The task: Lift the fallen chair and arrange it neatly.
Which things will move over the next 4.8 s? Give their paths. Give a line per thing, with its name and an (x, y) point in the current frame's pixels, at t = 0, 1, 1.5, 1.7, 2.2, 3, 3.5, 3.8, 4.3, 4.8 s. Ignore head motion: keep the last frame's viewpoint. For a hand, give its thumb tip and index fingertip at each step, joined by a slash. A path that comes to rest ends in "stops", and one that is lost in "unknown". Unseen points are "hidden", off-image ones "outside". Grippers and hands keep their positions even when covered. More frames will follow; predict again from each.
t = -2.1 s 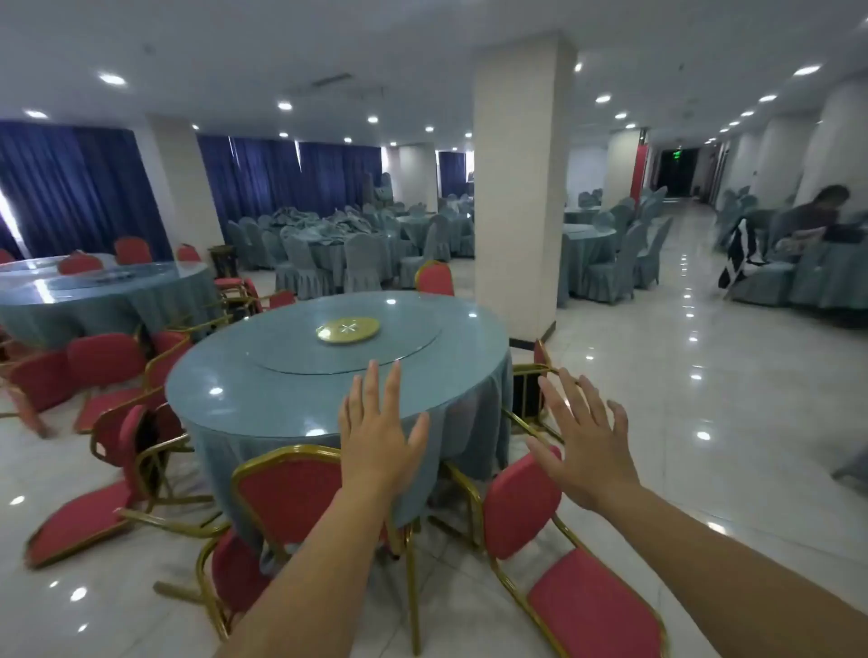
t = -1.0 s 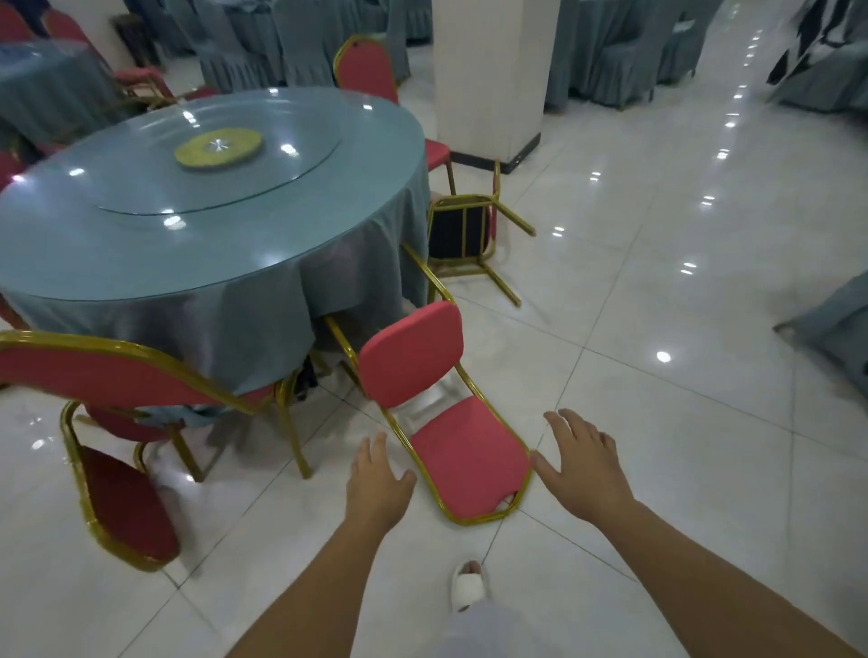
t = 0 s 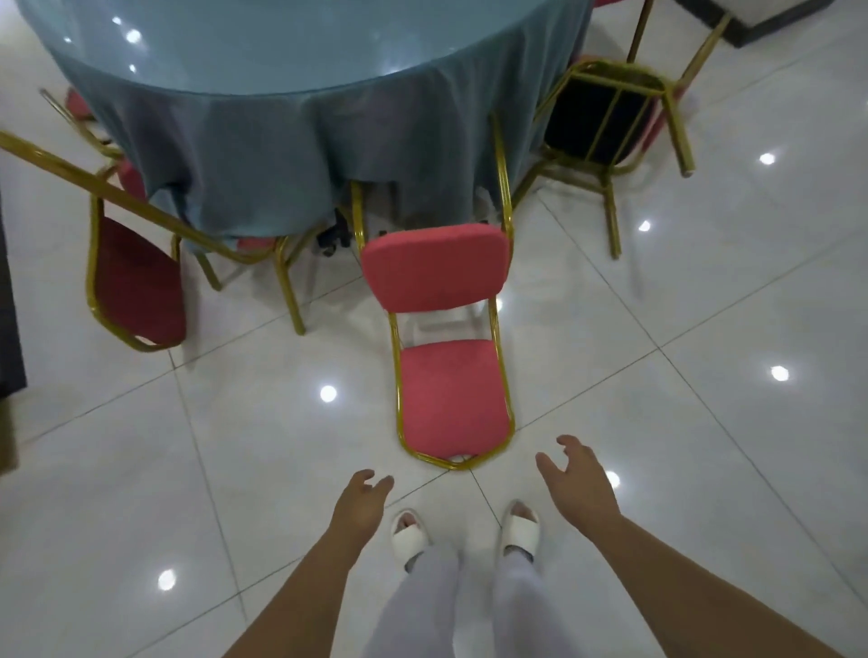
red chair with gold frame: (443, 330) (444, 329) (440, 336) (443, 334) (450, 312) (391, 230) stops
left hand: (392, 478)/(377, 473) (408, 419)/(409, 428) (393, 436)/(392, 452) (380, 443)/(378, 455) (355, 391)/(354, 403) (534, 343)/(533, 347) (707, 292)/(704, 289) (771, 174)/(760, 185) (858, 67)/(842, 81) outside
right hand: (538, 454)/(557, 439) (496, 405)/(510, 420) (499, 431)/(515, 443) (517, 437)/(532, 445) (576, 369)/(584, 372) (717, 353)/(701, 361) (866, 311)/(844, 318) outside outside outside

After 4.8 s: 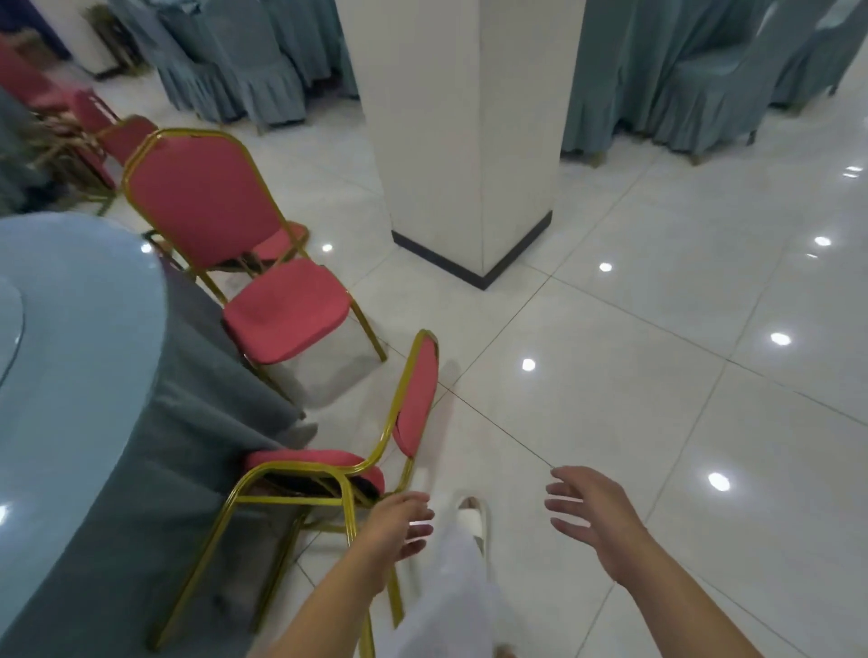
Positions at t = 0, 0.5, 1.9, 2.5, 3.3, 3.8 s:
red chair with gold frame: (346, 468) (346, 468) (360, 446) (359, 394) (358, 340) (392, 400)
left hand: (425, 507)/(428, 501) (440, 301)/(441, 302) (432, 333)/(425, 333) (417, 295)/(417, 297) (415, 298)/(390, 270) (474, 459)/(445, 444)
right hand: (557, 475)/(551, 477) (548, 259)/(546, 266) (478, 292)/(480, 295) (449, 263)/(450, 265) (402, 239)/(392, 246) (447, 334)/(442, 342)

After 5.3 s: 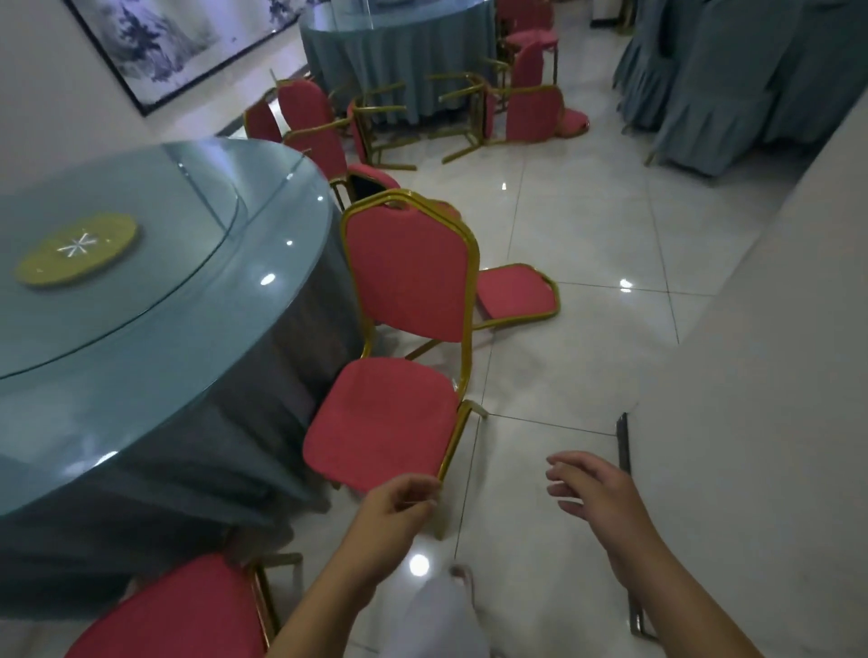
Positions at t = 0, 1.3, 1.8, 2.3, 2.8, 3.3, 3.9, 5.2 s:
red chair with gold frame: (495, 298) (495, 298) (495, 298) (495, 298) (495, 298) (495, 298) (479, 292) (443, 266)
left hand: (430, 504)/(443, 488) (574, 141)/(578, 139) (579, 96)/(580, 96) (528, 104)/(527, 100) (583, 137)/(579, 140) (583, 238)/(582, 237) (546, 308)/(547, 313) (594, 150)/(591, 159)
right hand: (554, 465)/(545, 458) (629, 101)/(625, 101) (621, 72)/(617, 71) (555, 78)/(553, 80) (544, 108)/(545, 112) (554, 209)/(555, 212) (513, 270)/(515, 274) (550, 108)/(554, 116)

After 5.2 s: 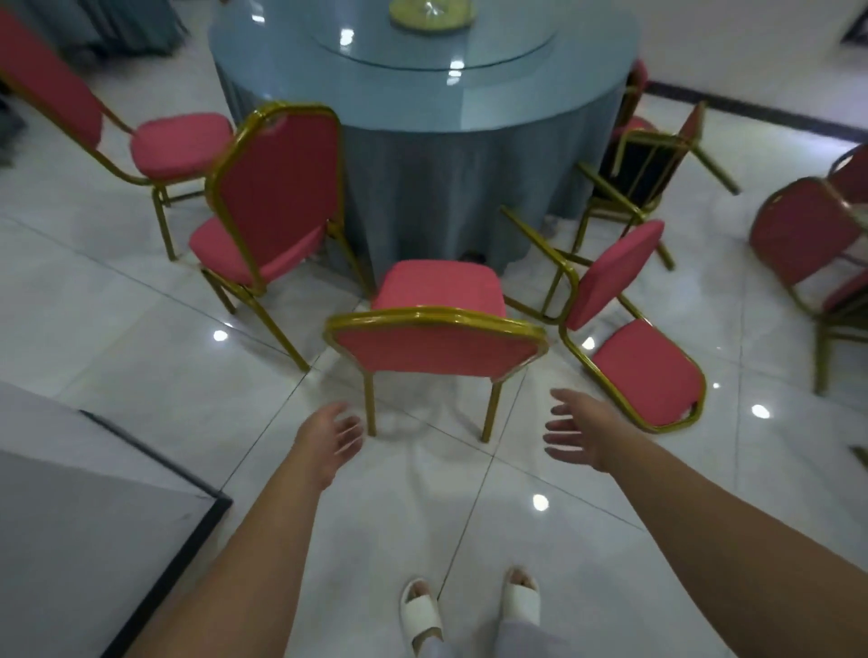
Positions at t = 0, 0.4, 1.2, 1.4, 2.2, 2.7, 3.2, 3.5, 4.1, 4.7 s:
red chair with gold frame: (627, 326) (627, 326) (627, 326) (627, 326) (627, 326) (627, 326) (627, 326) (602, 322) (698, 299) (718, 245)
left hand: (347, 405)/(352, 410) (489, 440)/(488, 446) (803, 389)/(795, 395) (845, 361)/(832, 369) (820, 253)/(820, 258) (832, 359)/(824, 367) (667, 393)/(654, 412) (640, 398)/(633, 419) (768, 377)/(778, 387) (845, 288)/(835, 296)
right hand: (547, 392)/(549, 415) (656, 468)/(645, 475) outside outside outside outside (713, 355)/(718, 359) (680, 360)/(685, 368) (836, 318)/(838, 326) outside

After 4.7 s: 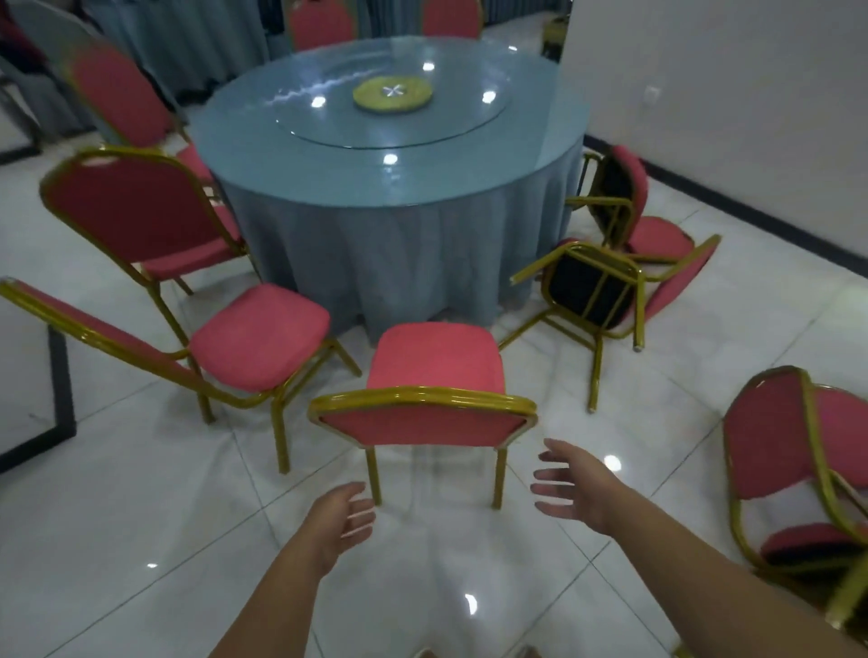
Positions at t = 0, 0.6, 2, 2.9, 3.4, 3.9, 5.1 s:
red chair with gold frame: (610, 288) (610, 288) (610, 288) (610, 288) (610, 288) (613, 321) (677, 236)
left hand: (362, 487)/(368, 494) (618, 474)/(615, 478) (763, 205)/(764, 210) (755, 143)/(754, 147) (764, 184)/(755, 190) (721, 246)/(708, 250) (811, 146)/(791, 130)
right hand: (540, 443)/(537, 464) (774, 504)/(758, 505) outside (835, 112)/(829, 119) (787, 150)/(789, 151) (754, 227)/(755, 230) (794, 122)/(787, 124)

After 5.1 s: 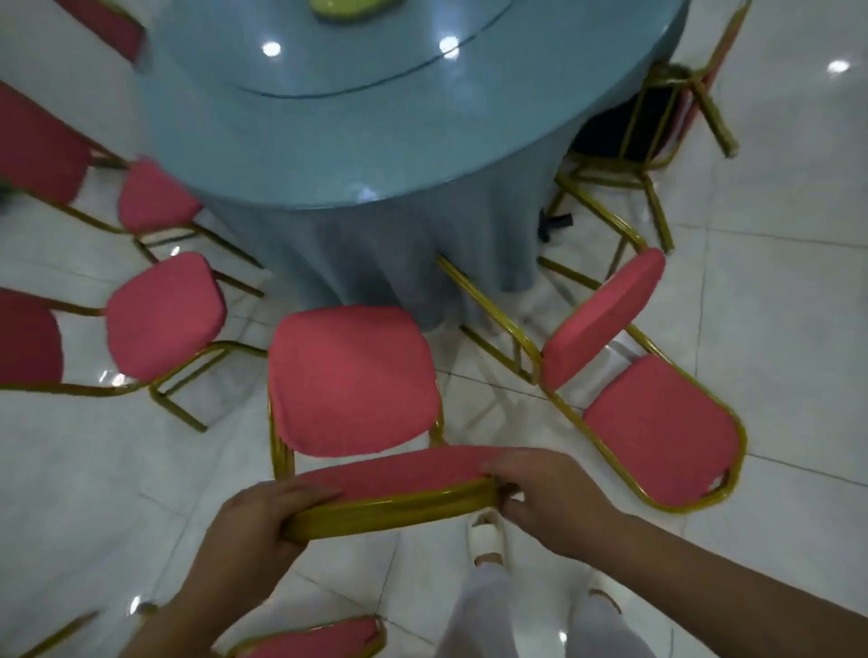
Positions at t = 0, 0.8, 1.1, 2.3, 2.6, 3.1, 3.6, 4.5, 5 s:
red chair with gold frame: (366, 427) (252, 467) (346, 357) (346, 357) (346, 357) hidden hidden hidden hidden
red chair with gold frame: (617, 366) (617, 366) (617, 366) (617, 366) (617, 366) (617, 366) (618, 367) (711, 430) (742, 433)
left hand: (304, 544)/(344, 489) outside (215, 491)/(207, 447) (690, 373)/(683, 359) (627, 327)/(628, 322) (644, 276)/(618, 253) (669, 317)/(648, 294) (781, 388)/(769, 359) (750, 325)/(765, 311)
right hand: (499, 501)/(479, 486) (215, 618)/(185, 552) (370, 487)/(379, 443) outside (826, 432)/(817, 435) (587, 323)/(619, 335) (586, 332)/(621, 337) (702, 394)/(747, 399) (671, 333)/(758, 327)

